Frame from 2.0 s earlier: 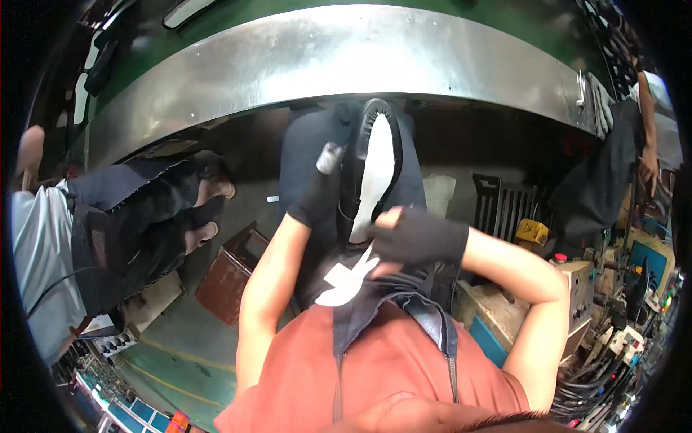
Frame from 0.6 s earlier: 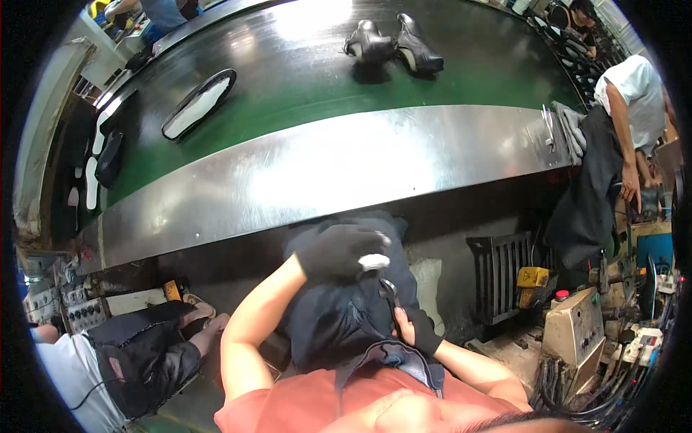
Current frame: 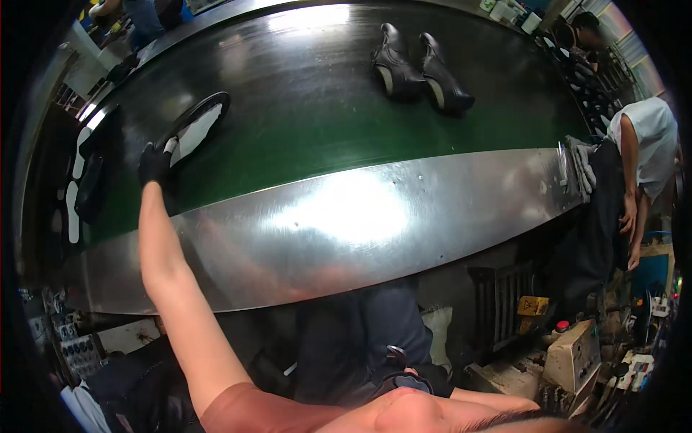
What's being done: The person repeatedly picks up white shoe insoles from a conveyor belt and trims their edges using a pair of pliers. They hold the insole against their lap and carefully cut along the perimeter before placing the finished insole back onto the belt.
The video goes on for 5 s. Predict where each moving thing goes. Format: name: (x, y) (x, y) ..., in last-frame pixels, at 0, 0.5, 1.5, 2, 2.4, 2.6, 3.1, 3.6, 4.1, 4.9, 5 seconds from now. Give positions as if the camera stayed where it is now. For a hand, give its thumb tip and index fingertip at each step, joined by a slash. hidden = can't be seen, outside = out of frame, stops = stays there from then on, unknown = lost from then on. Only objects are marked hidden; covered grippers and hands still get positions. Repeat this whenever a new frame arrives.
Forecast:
metal lasting pliers: (396, 356) (396, 351) (380, 346) (380, 394) (384, 400) (386, 403) (383, 333) (378, 342) (359, 380) (379, 391) outside
black shoe with white insole: (195, 129) (197, 139) (380, 391) (366, 419) (367, 418) (361, 389) (362, 363) (369, 356) (363, 353) (371, 344) (372, 348)
left hand: (173, 143)/(149, 142) (195, 169)/(191, 161) (349, 332)/(385, 320) (335, 408)/(367, 363) (360, 423)/(369, 376) (330, 359)/(355, 343) (358, 354)/(344, 333) (370, 355)/(345, 331) (366, 348)/(333, 324) (387, 383)/(363, 355) (386, 386)/(364, 356)
right hand: (405, 373)/(405, 383) (402, 365)/(403, 376) (394, 362)/(378, 370) (377, 397)/(370, 386) (388, 409)/(379, 398) (385, 403)/(377, 392) (400, 341)/(394, 353) (393, 351)/(407, 341) (388, 390)/(399, 374) (389, 406)/(402, 390) (391, 423)/(400, 405)

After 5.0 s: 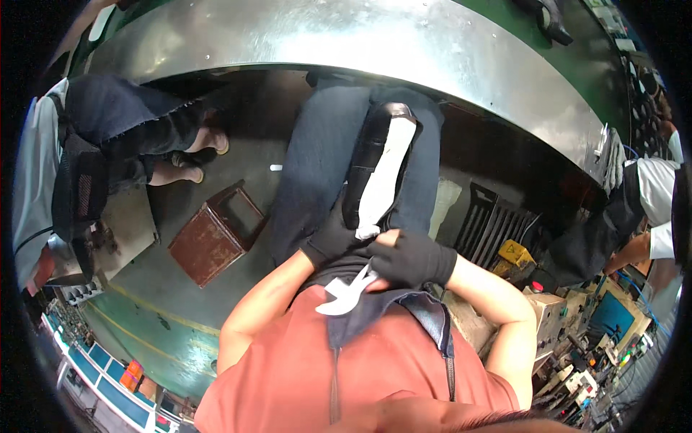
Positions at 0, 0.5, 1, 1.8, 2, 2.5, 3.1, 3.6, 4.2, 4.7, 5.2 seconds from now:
metal lasting pliers: (350, 290) (410, 227) (402, 203) (339, 285) (333, 253) (399, 173) (358, 262) (411, 189) (421, 197) (422, 197) (429, 203)
black shoe with white insole: (383, 170) (319, 187) (405, 156) (369, 138) (374, 145) (380, 150) (378, 148) (388, 150) (445, 13) outside outside
left hand: (377, 229)/(364, 186) (317, 203)/(297, 142) (388, 204)/(367, 159) (362, 155)/(351, 121) (337, 141)/(359, 125) (368, 137)/(388, 142) (374, 133)/(381, 136) (396, 173)/(380, 122) (463, 1)/outside (361, 145)/(367, 126) outside
right hand: (374, 273)/(390, 252) (424, 243)/(431, 240) (422, 221)/(430, 224) (366, 278)/(377, 252) (366, 243)/(384, 226) (417, 194)/(432, 192) (385, 235)/(403, 216) (429, 210)/(429, 196) (422, 210)/(407, 224) (421, 211)/(410, 225) (424, 196)/(410, 215)

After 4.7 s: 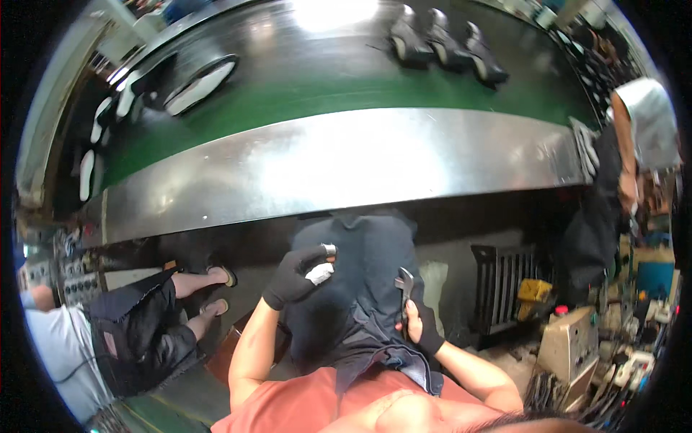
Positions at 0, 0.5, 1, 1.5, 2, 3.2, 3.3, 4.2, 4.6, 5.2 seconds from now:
metal lasting pliers: (405, 290) (414, 293) (403, 298) (412, 285) (375, 283) (367, 336) (366, 340) (365, 270) (359, 265) (371, 300)
black shoe with white insole: (201, 84) (201, 84) (210, 83) (282, 218) (353, 274) (349, 323) (349, 303) (357, 272) (352, 276) (362, 276)
left hand: (330, 272)/(333, 254) (214, 99)/(189, 92) (221, 102)/(193, 105) (236, 208)/(227, 179) (331, 213)/(368, 227) (315, 296)/(341, 274) (311, 275)/(344, 268) (359, 287)/(334, 260) (348, 262)/(332, 243) (353, 303)/(351, 293)
right hand: (407, 303)/(403, 316) (407, 289)/(401, 308) (406, 285)/(397, 307) (417, 295)/(402, 313) (392, 303)/(382, 309) (374, 353)/(371, 339) (370, 345)/(367, 332) (380, 278)/(396, 270) (385, 279)/(409, 269) (384, 316)/(401, 321)

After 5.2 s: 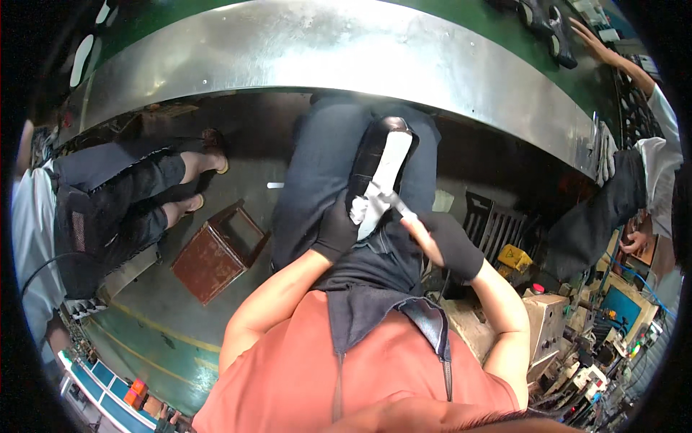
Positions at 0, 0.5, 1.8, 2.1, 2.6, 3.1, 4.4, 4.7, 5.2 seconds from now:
metal lasting pliers: (391, 202) (375, 220) (392, 206) (360, 271) (397, 192) (336, 293) (414, 161) (424, 202) (424, 196)
black shoe with white insole: (381, 178) (377, 180) (389, 163) (376, 161) (386, 168) (374, 167) (369, 175) (394, 97) outside
left hand: (361, 206)/(359, 195) (369, 244)/(348, 198) (373, 190)/(353, 157) (370, 169)/(366, 141) (358, 153)/(379, 156) (360, 159)/(366, 149) (386, 206)/(364, 141) (433, 74)/(415, 52) (385, 117)/(387, 105)
right hand: (404, 223)/(416, 236) (390, 239)/(403, 235) (410, 221)/(425, 222) (385, 266)/(389, 247) (416, 215)/(428, 208) (364, 275)/(379, 255) (424, 184)/(417, 204) (427, 216)/(407, 228) (427, 209)/(411, 224)

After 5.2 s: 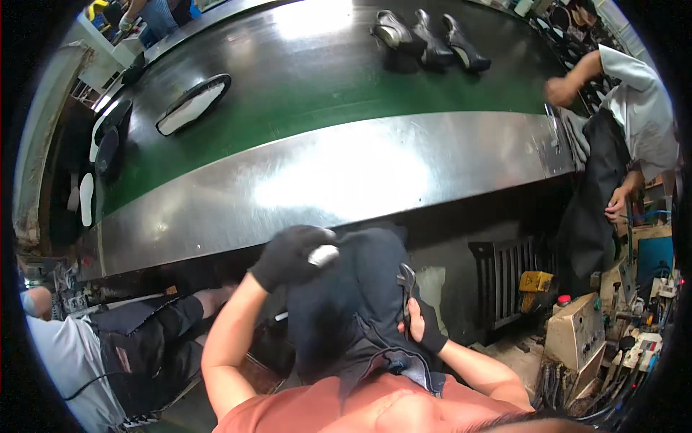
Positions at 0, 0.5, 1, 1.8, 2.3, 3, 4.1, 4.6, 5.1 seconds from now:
metal lasting pliers: (407, 288) (418, 296) (415, 291) (406, 296) (360, 298) hidden (365, 283) (360, 287) (385, 327)
black shoe with white insole: (194, 104) (199, 99) (190, 112) (339, 321) (346, 324) (343, 350) (353, 296) (344, 299) (351, 298)
left hand: (334, 255)/(332, 243) (195, 107)/(164, 101) (207, 129)/(191, 128) (363, 280)/(363, 262) (316, 254)/(361, 268) (374, 375)/(359, 319) (364, 305)/(335, 283) (347, 284)/(326, 266) (338, 318)/(351, 314)
right hand: (412, 299)/(404, 315) (412, 294)/(400, 302) (417, 294)/(403, 303) (413, 311)/(399, 331) (369, 309)/(367, 328) (374, 369)/(369, 361) (381, 295)/(400, 288) (384, 300)/(407, 289) (396, 338)/(404, 343)

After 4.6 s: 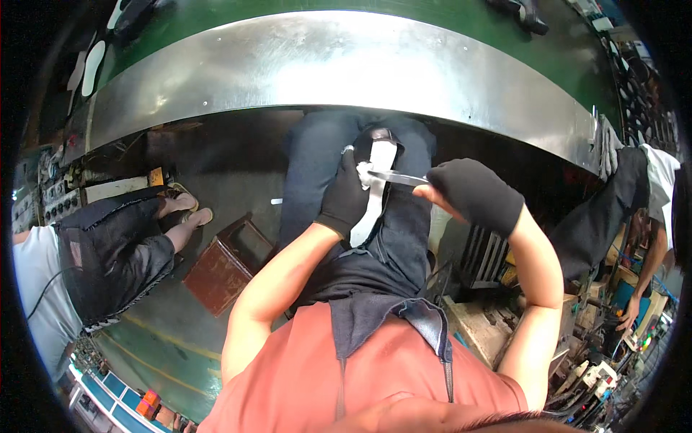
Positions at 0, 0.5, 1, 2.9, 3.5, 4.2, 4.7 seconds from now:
metal lasting pliers: (395, 178) (394, 238) (377, 243) (361, 255) (408, 203) (387, 225) (404, 195)
black shoe with white insole: (372, 186) (376, 191) (380, 187) (377, 175) (393, 181) (386, 183) (386, 187)
left hand: (369, 178)/(350, 153) (345, 215)/(358, 215) (378, 241)/(352, 200) (361, 195)/(363, 178) (374, 180)/(367, 160) (366, 157)/(389, 170) (392, 219)/(377, 161)
right hand: (419, 198)/(442, 197) (404, 254)/(407, 264) (386, 262)/(401, 253) (385, 256)/(394, 243) (428, 215)/(440, 207) (406, 240)/(416, 235) (417, 221)/(422, 224)

